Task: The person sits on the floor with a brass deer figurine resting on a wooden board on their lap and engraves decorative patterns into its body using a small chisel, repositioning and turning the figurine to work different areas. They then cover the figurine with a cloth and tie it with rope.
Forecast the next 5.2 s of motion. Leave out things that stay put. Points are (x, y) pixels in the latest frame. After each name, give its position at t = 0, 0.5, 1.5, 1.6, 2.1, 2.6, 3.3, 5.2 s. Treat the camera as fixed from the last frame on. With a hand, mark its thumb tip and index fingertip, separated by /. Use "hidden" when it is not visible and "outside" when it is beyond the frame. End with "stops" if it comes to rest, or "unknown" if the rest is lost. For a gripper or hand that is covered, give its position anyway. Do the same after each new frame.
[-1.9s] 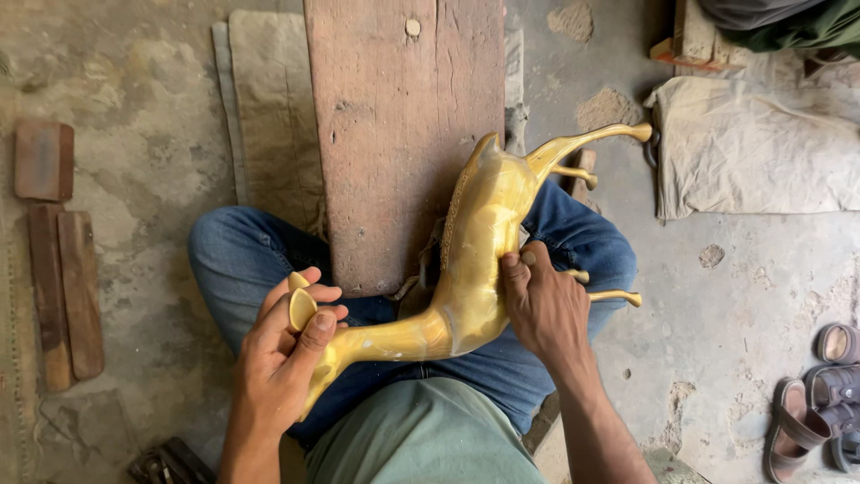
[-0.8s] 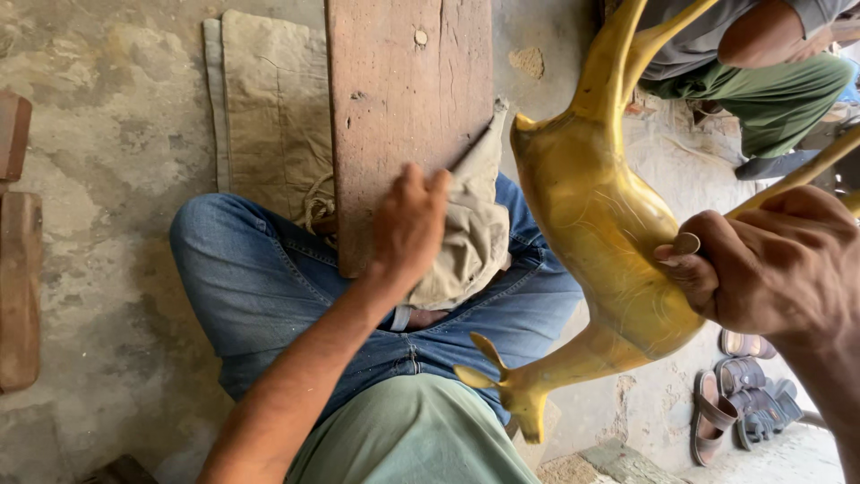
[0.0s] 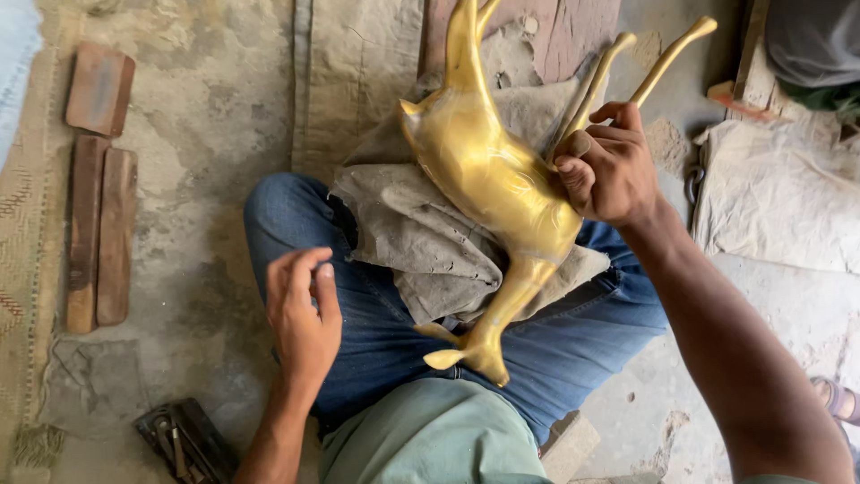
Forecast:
brass deer figurine: (494, 181) (478, 178) (446, 180) (449, 178) (510, 131) (654, 179) stops
torn grey-beige cloth: (437, 222) (437, 222) (437, 222) (437, 222) (453, 214) (458, 229) (506, 225) (513, 177)
long wooden striking stick: (633, 206) (633, 206) (633, 206) (633, 206) (633, 206) (633, 206) (633, 206) (705, 411)
small metal chisel: (579, 142) (796, 368) hidden hidden hidden (675, 372) (693, 391) (693, 391)
left hand: (329, 266)/(329, 250) (356, 303)/(356, 289) (410, 339)/(395, 317) (401, 326)/(387, 305) (446, 297)/(459, 277) (433, 338)/(442, 331) (559, 285)/(550, 273) (473, 141)/(482, 123)
right hand: (552, 158)/(563, 169) (767, 354)/(743, 367) (471, 354)/(454, 354) (458, 380)/(456, 363) (562, 294)/(578, 268) (639, 365)/(638, 361) (556, 280)/(574, 260) (622, 409)/(620, 380)

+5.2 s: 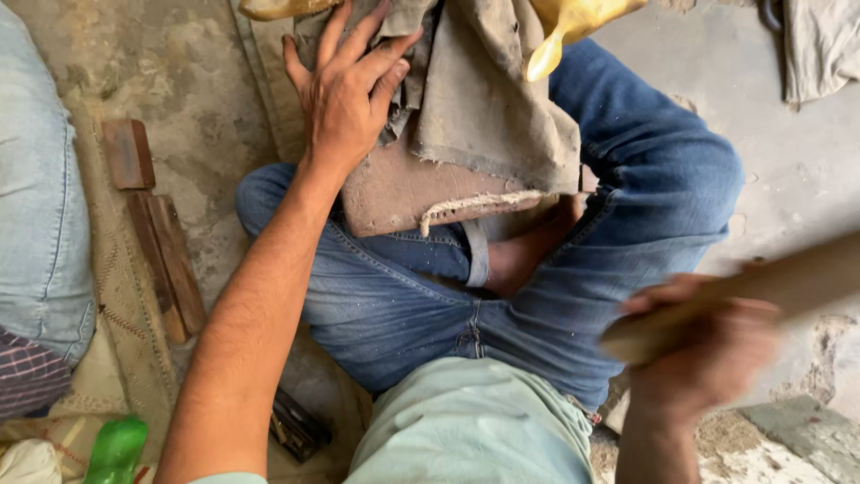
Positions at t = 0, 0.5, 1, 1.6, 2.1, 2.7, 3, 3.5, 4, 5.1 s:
torn grey-beige cloth: (470, 87) (468, 87) (458, 96) (425, 61) stops
long wooden striking stick: (759, 292) (722, 327) (697, 220) (620, 97) (623, 63) (275, 129) (300, 119) (318, 113) (392, 129) (608, 206)
left hand: (406, 66)/(412, 43) (398, 61)/(405, 33) (391, 45)/(393, 11) (447, 215)/(427, 229) (326, 187)/(316, 176) (348, 187)/(370, 171) (353, 189)/(374, 175) (356, 189)/(372, 174) (359, 190)/(373, 174) (437, 226)/(439, 211)
right hand: (661, 314)/(653, 280) (642, 301)/(603, 281) (631, 278)/(642, 253) (523, 193)/(578, 182) (600, 188)/(651, 157) (526, 48)/(466, 18) (551, 42)/(487, 42) (591, 66)/(528, 56) (659, 74)/(600, 51) (631, 265)/(655, 251)

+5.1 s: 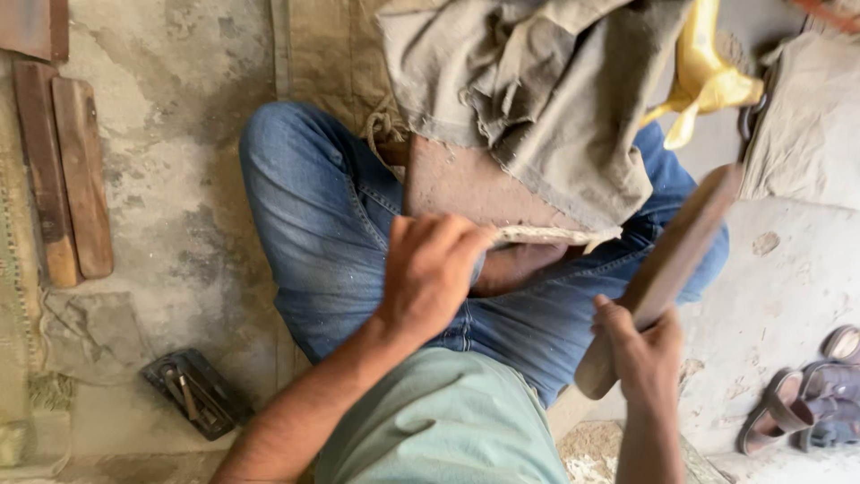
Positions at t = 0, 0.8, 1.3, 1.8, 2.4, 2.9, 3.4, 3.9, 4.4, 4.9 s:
torn grey-beige cloth: (531, 94) (510, 88) (521, 82) (579, 120) (509, 138) (516, 123) (533, 156) (533, 156) (534, 152) (554, 140)
long wooden striking stick: (661, 276) (544, 294) stops
white rope: (531, 234) (461, 135) (469, 145) (469, 145) hidden hidden (376, 275) (487, 391) (486, 372) (563, 333)
left hand: (477, 238)/(486, 224) (496, 234)/(483, 239) (484, 205)/(476, 190) (453, 148)/(472, 139) (426, 303)/(421, 281) (447, 247)/(455, 234) (462, 428)/(430, 413) (522, 325)/(527, 273) (506, 239)/(525, 228) (503, 213)/(504, 193)
right hand: (605, 305)/(621, 296) (582, 189)/(575, 173) (615, 193)/(606, 199) (703, 273)/(667, 322) (577, 316)/(590, 300) (516, 252)/(533, 217) (470, 377)/(462, 335) (493, 442)/(502, 415) (500, 445)/(532, 443) (592, 391)/(593, 393)

